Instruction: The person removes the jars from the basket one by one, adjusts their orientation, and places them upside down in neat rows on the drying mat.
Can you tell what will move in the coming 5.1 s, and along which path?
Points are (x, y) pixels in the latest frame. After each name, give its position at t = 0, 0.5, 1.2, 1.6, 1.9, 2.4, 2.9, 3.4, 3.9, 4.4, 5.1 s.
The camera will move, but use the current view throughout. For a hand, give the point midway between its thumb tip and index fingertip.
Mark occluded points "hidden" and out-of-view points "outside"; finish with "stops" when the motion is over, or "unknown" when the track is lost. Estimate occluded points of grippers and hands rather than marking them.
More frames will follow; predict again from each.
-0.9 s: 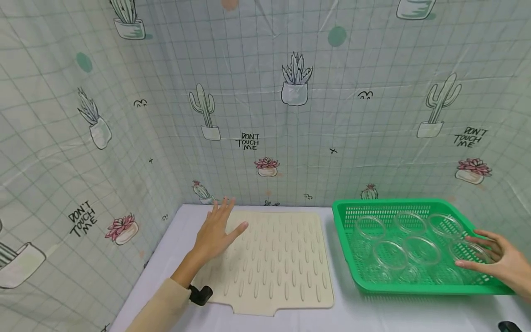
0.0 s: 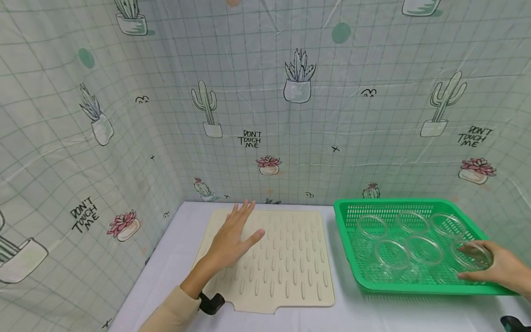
clear plastic jar: (462, 261) (464, 260) (478, 254) (482, 240) (475, 230) (446, 222) (404, 214) (372, 213) (349, 214) (336, 212) (327, 215)
left hand: (261, 215) (267, 217) (268, 216) (269, 215) (272, 215) (284, 212) (300, 210) (316, 210) (321, 206) (323, 207) (322, 211)
right hand: (460, 254) (460, 254) (471, 238) (479, 224) (470, 214) (441, 211) (395, 210) (364, 210) (344, 208) (329, 211) (320, 216)

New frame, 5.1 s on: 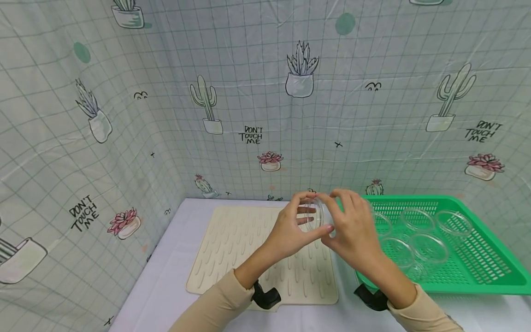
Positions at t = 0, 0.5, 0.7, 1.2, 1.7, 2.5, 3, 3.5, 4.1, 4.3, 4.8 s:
clear plastic jar: (330, 214) (327, 213) (325, 212) (327, 208) (332, 207) (334, 210) (333, 212) (330, 212) (324, 211) (321, 211) (310, 212)
left hand: (324, 210) (320, 209) (318, 207) (312, 204) (312, 204) (315, 206) (314, 207) (309, 207) (282, 210) (271, 214) (244, 226)
right hand: (322, 214) (318, 213) (319, 214) (345, 199) (360, 197) (348, 205) (345, 207) (342, 204) (333, 201) (330, 201) (319, 204)

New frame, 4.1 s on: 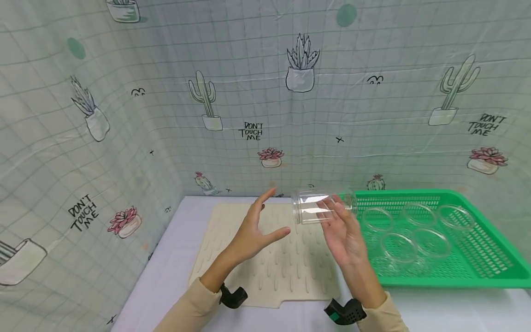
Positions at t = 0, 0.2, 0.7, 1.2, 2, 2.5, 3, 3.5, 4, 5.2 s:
clear plastic jar: (325, 207) (322, 207) (312, 208) (297, 212) (279, 211) (266, 206) (257, 203) (245, 205) (239, 203) (232, 203)
left hand: (283, 207) (272, 211) (245, 223) (233, 232) (230, 243) stops
right hand: (334, 198) (332, 197) (320, 201) (308, 202) (292, 201) (279, 194) (264, 191) (247, 193) (240, 193) (232, 196)

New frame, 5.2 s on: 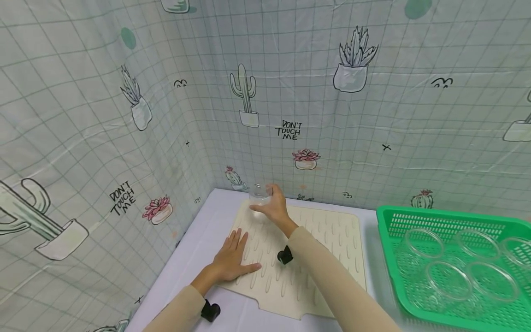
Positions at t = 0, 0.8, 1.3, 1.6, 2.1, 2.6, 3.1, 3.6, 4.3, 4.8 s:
right hand: (261, 195) (263, 189) (267, 183) (275, 177) (296, 172) (324, 176) (372, 178) (432, 190) (494, 230) (520, 263)

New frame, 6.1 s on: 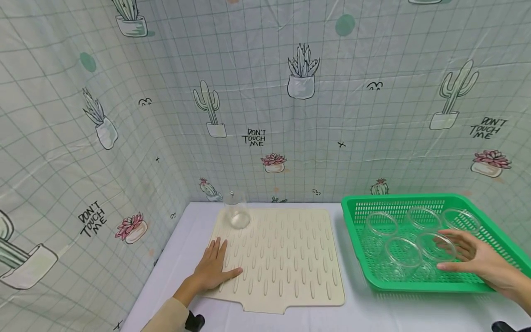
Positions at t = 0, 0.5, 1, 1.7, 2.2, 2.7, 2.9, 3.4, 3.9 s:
clear plastic jar: (430, 256) (430, 256) (430, 256) (431, 254) (448, 246) (461, 233) (461, 229) (454, 217) (426, 211)
left hand: (236, 252) (236, 252) (236, 252) (235, 252) (236, 252) (236, 248) (238, 244) (251, 232) (269, 224)
right hand: (434, 243) (427, 247) (422, 252) (422, 248) (436, 238) (445, 223) (445, 220) (441, 205) (416, 205)

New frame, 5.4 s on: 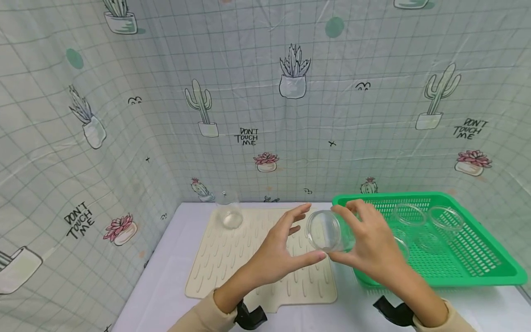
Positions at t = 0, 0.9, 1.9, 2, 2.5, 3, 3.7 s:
clear plastic jar: (338, 230) (329, 233) (327, 228) (325, 227) (322, 225) stops
left hand: (318, 226) (324, 233) (312, 228) (311, 227) (305, 225) stops
right hand: (331, 230) (322, 234) (331, 222) (337, 219) (349, 209) (342, 214) (337, 214)

